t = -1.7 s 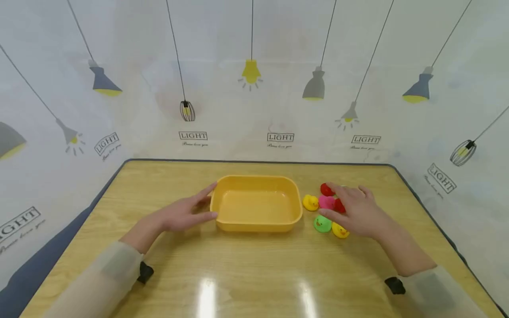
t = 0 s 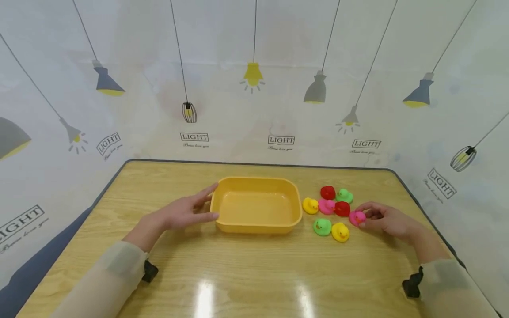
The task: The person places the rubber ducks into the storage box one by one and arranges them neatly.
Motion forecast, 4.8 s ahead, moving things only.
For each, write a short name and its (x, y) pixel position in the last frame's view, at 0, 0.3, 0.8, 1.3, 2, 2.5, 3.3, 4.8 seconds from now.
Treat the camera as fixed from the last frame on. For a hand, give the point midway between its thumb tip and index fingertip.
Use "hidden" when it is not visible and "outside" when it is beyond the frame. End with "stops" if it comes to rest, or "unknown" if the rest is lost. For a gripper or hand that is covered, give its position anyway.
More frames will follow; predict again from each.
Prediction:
pink rubber duck: (357, 217) (358, 218) (359, 214) (327, 194) (268, 188) (238, 191) (232, 200) (228, 200)
right hand: (351, 214) (352, 215) (353, 210) (323, 193) (267, 187) (240, 191) (232, 199) (234, 199)

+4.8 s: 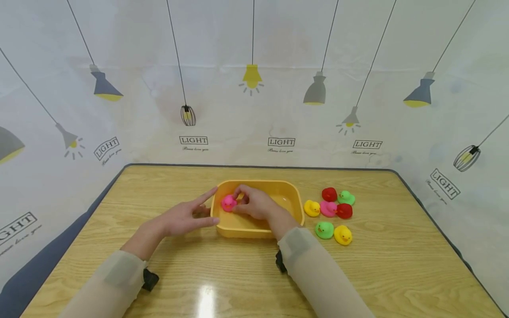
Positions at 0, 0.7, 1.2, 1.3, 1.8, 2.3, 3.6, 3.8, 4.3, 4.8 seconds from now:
yellow rubber duck: (343, 235) (343, 235) (343, 235) (343, 235) (343, 235) (343, 235) (343, 234) (343, 234) (344, 231) (339, 211)
right hand: (234, 202) (235, 202) (237, 200) (237, 196) (278, 183) (333, 207) (341, 231) (341, 231) (343, 228) (340, 209)

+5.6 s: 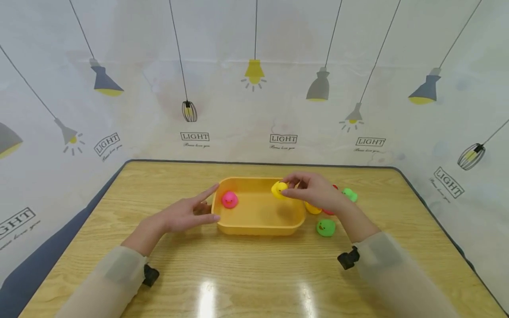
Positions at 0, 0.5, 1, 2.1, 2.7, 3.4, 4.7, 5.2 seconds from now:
yellow rubber duck: (280, 190) (252, 196) (245, 200) stops
right hand: (280, 189) (253, 193) (247, 197) (248, 197) (248, 198) (250, 193) (339, 207) (329, 222)

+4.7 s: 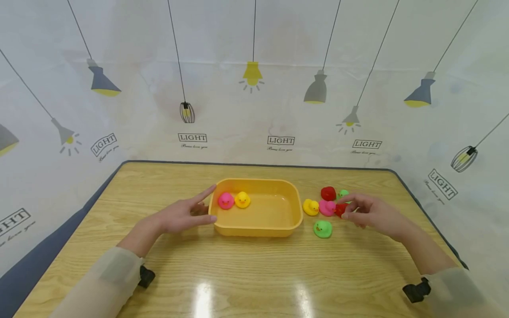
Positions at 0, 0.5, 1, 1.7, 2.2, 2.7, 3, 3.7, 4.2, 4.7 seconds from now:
green rubber duck: (323, 229) (323, 229) (322, 229) (322, 228) (321, 220) (309, 202) (291, 195) (261, 189) (258, 191) (259, 194)
right hand: (336, 208) (326, 223) (322, 223) (320, 225) (320, 217) (308, 201) (292, 195) (263, 189) stops

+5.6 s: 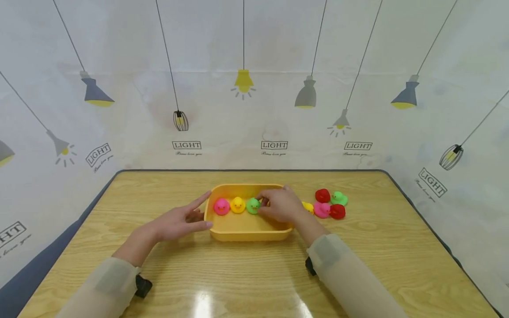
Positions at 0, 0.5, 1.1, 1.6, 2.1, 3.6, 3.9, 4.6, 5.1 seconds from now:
right hand: (257, 205) (257, 203) (257, 197) (267, 186) (318, 190) (332, 207) (334, 208) (334, 209) (332, 202)

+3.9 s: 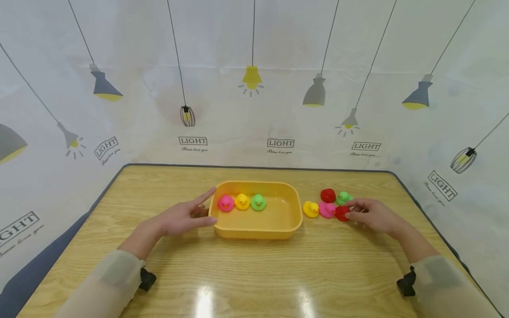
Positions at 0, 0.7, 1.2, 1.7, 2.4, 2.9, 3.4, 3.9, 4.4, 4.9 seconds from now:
red rubber duck: (342, 213) (342, 212) (339, 202) (313, 197) (285, 192) (274, 195) (274, 201) stops
right hand: (340, 209) (340, 210) (337, 202) (313, 197) (285, 192) (276, 195) (275, 199) stops

